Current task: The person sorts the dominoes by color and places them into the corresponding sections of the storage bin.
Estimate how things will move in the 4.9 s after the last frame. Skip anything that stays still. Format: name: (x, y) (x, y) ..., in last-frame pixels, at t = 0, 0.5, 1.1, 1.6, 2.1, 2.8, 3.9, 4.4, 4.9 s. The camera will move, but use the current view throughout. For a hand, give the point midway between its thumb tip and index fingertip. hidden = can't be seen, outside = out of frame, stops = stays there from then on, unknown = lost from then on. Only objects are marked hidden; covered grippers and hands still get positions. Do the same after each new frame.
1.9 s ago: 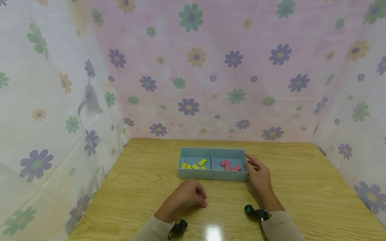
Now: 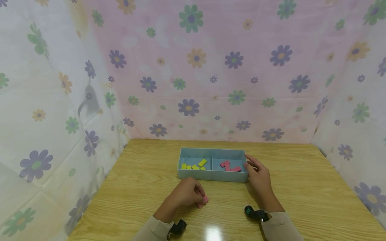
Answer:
pink domino: (203, 202) (205, 201) (208, 199) (210, 203) (210, 200) (212, 195) (217, 180) (219, 176) (223, 170)
left hand: (208, 201) (211, 198) (212, 194) (213, 204) (214, 201) (215, 195) (222, 180) (224, 174) (227, 167)

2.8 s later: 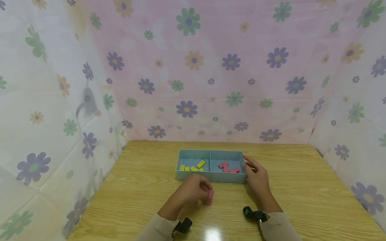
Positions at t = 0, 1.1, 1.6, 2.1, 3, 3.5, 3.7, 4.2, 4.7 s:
pink domino: (210, 196) (215, 181) (217, 177) (221, 171) (226, 162) (226, 160) stops
left hand: (214, 196) (220, 181) (222, 175) (225, 168) (231, 158) (229, 157) stops

